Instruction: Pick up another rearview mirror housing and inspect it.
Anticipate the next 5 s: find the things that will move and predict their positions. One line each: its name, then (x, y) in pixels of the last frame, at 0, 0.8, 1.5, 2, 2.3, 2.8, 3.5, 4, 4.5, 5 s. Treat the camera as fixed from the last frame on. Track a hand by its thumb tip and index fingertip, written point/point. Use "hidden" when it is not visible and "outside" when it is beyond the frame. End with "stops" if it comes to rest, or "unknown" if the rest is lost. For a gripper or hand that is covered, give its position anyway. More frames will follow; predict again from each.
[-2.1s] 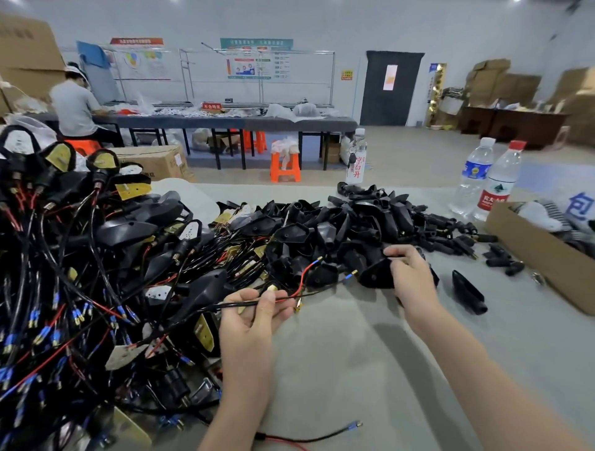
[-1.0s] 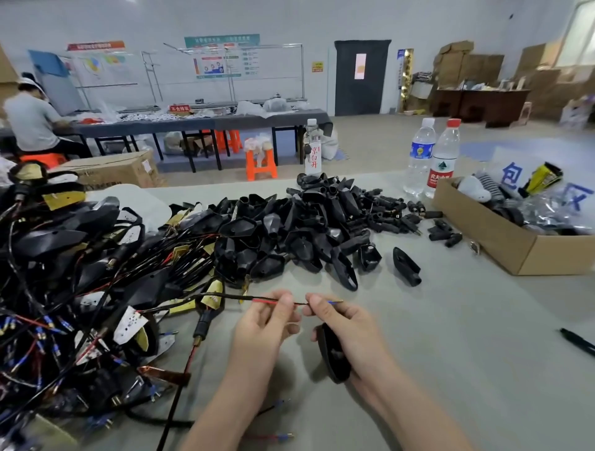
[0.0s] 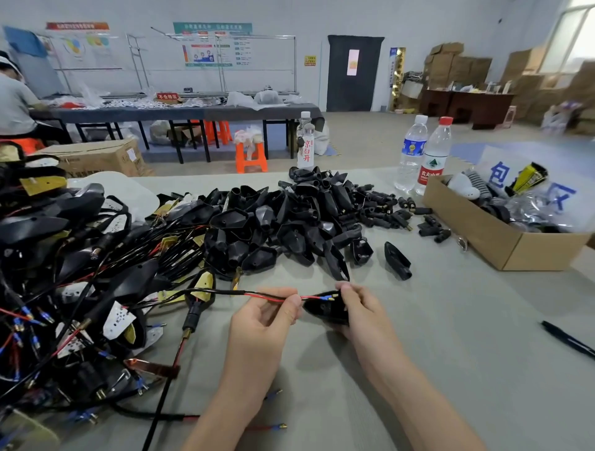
black plastic mirror housing: (326, 308) (299, 293) (294, 297) (294, 301) (292, 304) (293, 300) (304, 294) (298, 303) (292, 299) (287, 296)
red and black wire with yellow LED board: (228, 292) (226, 287) (231, 290) (245, 293) (281, 296) (330, 291) (355, 283) (366, 286) stops
left hand: (293, 300)/(294, 294) (277, 293)/(281, 288) (288, 299)/(291, 296) (262, 287)/(266, 291) (267, 285)/(278, 295) (270, 287)/(274, 294) (272, 292)/(276, 297) (281, 300)/(281, 323) (279, 295)/(273, 311) (278, 296)/(281, 285)
right hand: (343, 287)/(331, 288) (310, 303)/(319, 263) (312, 291)/(294, 284) (331, 281)/(317, 276) (328, 285)/(316, 282) (332, 285)/(324, 278) (335, 281)/(330, 271) (332, 286)/(324, 282) (332, 283)/(325, 280) (333, 282)/(322, 278)

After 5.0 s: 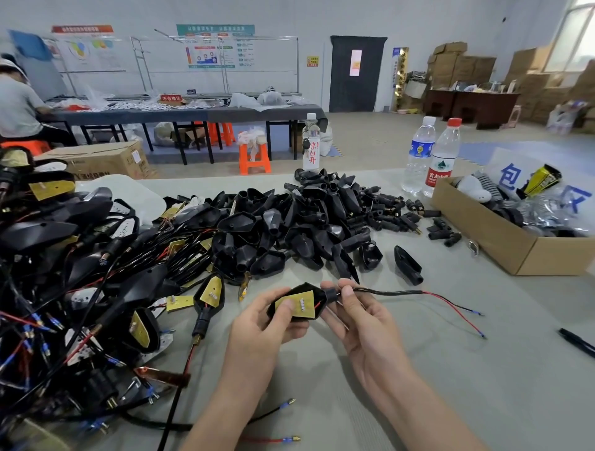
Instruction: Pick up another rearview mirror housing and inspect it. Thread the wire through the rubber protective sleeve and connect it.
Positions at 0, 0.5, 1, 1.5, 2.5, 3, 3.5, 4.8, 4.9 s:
black plastic mirror housing: (298, 303) (294, 302) (232, 319) (203, 350) stops
red and black wire with yellow LED board: (383, 292) (383, 297) (312, 306) (267, 333) (264, 338) (263, 352) (263, 347) (265, 360) (266, 360)
black rubber protective sleeve: hidden hidden hidden hidden (442, 246) (405, 293) (398, 290) (389, 314) (391, 311)
left hand: (289, 303)/(292, 291) (282, 301)/(286, 290) (219, 300)/(215, 279) (338, 299)/(347, 298) (331, 295)/(333, 291) (331, 297)/(329, 306) (329, 291)/(321, 311) (345, 304)/(343, 310) (347, 302)/(343, 315)
right hand: (345, 288)/(334, 284) (335, 289)/(322, 286) (353, 283)/(341, 281) (342, 290)/(329, 280) (438, 251)/(439, 234) (407, 287)/(413, 281) (401, 283)/(397, 272) (381, 291)/(370, 279) (387, 294)/(380, 278)

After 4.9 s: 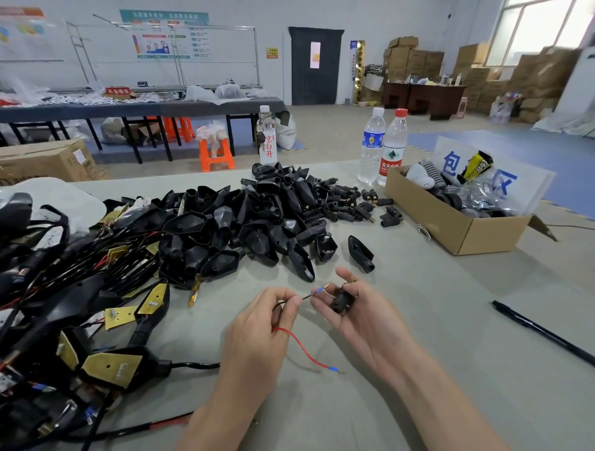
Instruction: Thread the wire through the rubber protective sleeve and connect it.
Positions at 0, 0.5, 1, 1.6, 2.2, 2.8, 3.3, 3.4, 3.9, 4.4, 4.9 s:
red and black wire with yellow LED board: (212, 366) (214, 365) (211, 367) (222, 360) (241, 347) (241, 340) (219, 350) stops
black rubber protective sleeve: (342, 301) (341, 284) (311, 295) (334, 288) (338, 287) (336, 287) (333, 288) (333, 288) (330, 288) stops
left hand: (296, 298)/(293, 310) (300, 301)/(296, 312) (290, 297)/(291, 306) (329, 332)/(324, 321) (331, 350)/(340, 327) (323, 335)/(325, 327) (300, 311)/(293, 317) (300, 314)/(290, 319) (303, 317)/(291, 323) (299, 303)/(296, 314) (296, 299)/(296, 303)
right hand: (338, 285)/(331, 269) (344, 274)/(344, 269) (324, 283)/(306, 276) (351, 276)/(340, 278) (355, 276)/(346, 278) (354, 277)/(342, 280) (351, 276)/(341, 280) (351, 275)/(341, 279) (349, 273)/(340, 279) (349, 272)/(341, 277) (344, 275)/(336, 282)

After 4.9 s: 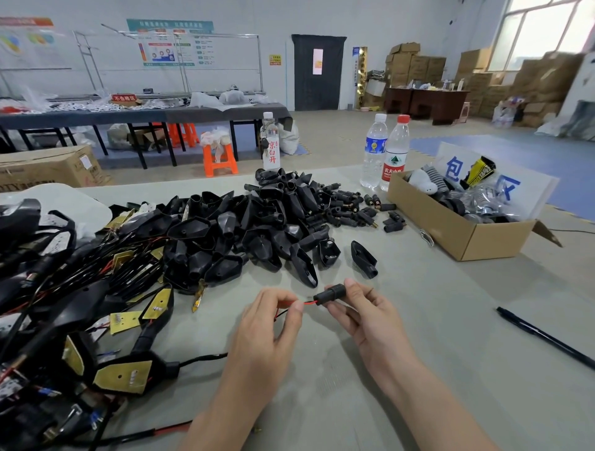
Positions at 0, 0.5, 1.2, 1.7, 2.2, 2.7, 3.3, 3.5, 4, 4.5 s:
black rubber protective sleeve: (329, 295) (320, 296) (322, 294) (318, 292) (312, 294) (315, 292) (322, 290) (321, 291) (317, 295) (314, 299)
left hand: (298, 304)/(298, 308) (298, 306)/(297, 315) (299, 311)/(293, 317) (298, 309)/(295, 317) (296, 304)/(304, 323) (299, 306)/(307, 312) (296, 306)/(306, 314) (292, 303)/(310, 312) (291, 303)/(303, 323) (292, 306)/(302, 327)
right hand: (347, 280)/(338, 287) (340, 282)/(322, 287) (341, 279)/(332, 287) (337, 284)/(327, 278) (332, 288)/(320, 278) (336, 284)/(323, 275) (340, 282)/(329, 268) (340, 282)/(328, 268) (335, 285)/(322, 274) (330, 289)/(318, 279)

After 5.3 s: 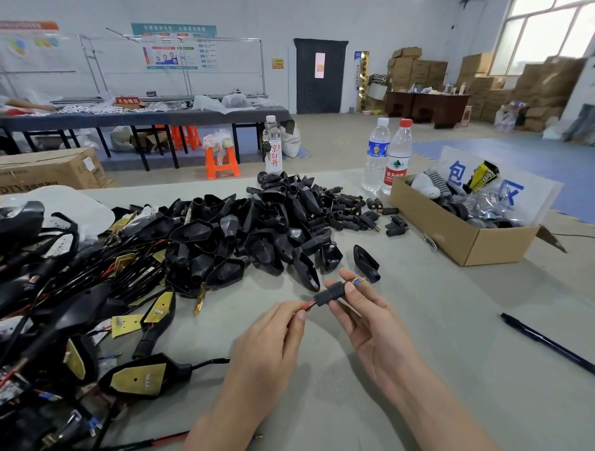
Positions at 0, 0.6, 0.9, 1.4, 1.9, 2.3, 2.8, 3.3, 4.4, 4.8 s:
black plastic mirror housing: (146, 376) (146, 376) (146, 376) (187, 364) (193, 363) (189, 366) (200, 357) (212, 345) (217, 348) (218, 347)
red and black wire with yellow LED board: (224, 361) (222, 360) (219, 365) (312, 307) (315, 308) (310, 307) (307, 308) (307, 308) (356, 290) (364, 286)
black rubber protective sleeve: (329, 294) (320, 303) (311, 308) (342, 295) (340, 293) (334, 295) (332, 296) (332, 297) (330, 302) (341, 298)
left hand: (303, 313)/(310, 310) (302, 314)/(308, 311) (311, 318)/(308, 303) (301, 317)/(300, 315) (298, 318)/(300, 319) (294, 315)/(292, 319) (295, 316)/(295, 320) (291, 312)/(292, 317) (296, 320)/(298, 324) (300, 320)/(300, 325)
right hand: (347, 287)/(336, 272) (341, 285)/(324, 283) (338, 285)/(316, 288) (383, 273)/(366, 273) (350, 295)/(353, 268) (344, 294)/(350, 263) (348, 287)/(343, 275) (349, 286)/(343, 282) (359, 278)/(350, 287) (372, 274)/(363, 284)

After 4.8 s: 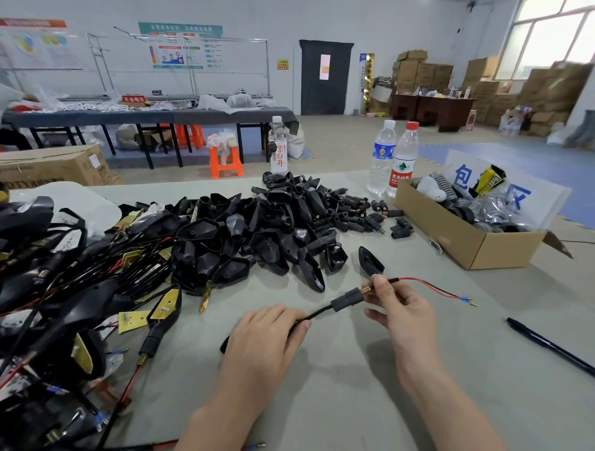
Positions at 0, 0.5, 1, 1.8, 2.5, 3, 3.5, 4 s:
black plastic mirror housing: (226, 345) (224, 345) (256, 341) (296, 336) (303, 329) (296, 329) stops
red and black wire with yellow LED board: (370, 287) (367, 293) (380, 288) (380, 291) (378, 285) (367, 291) (381, 296) (379, 293)
black rubber protective sleeve: (347, 299) (328, 309) (341, 306) (338, 310) (333, 312) (319, 310) (319, 311) (324, 313)
left hand: (306, 320)/(305, 326) (302, 320)/(303, 326) (304, 322)/(300, 331) (321, 335)/(316, 323) (316, 327)/(309, 325) (311, 325)/(302, 328) (314, 325)/(311, 312) (315, 327)/(308, 321)
right hand: (378, 276)/(369, 286) (344, 291)/(327, 296) (362, 283)/(338, 288) (357, 286)/(337, 285) (360, 284)/(337, 287) (339, 293)/(327, 295) (335, 291)/(329, 305) (335, 288)/(330, 308)

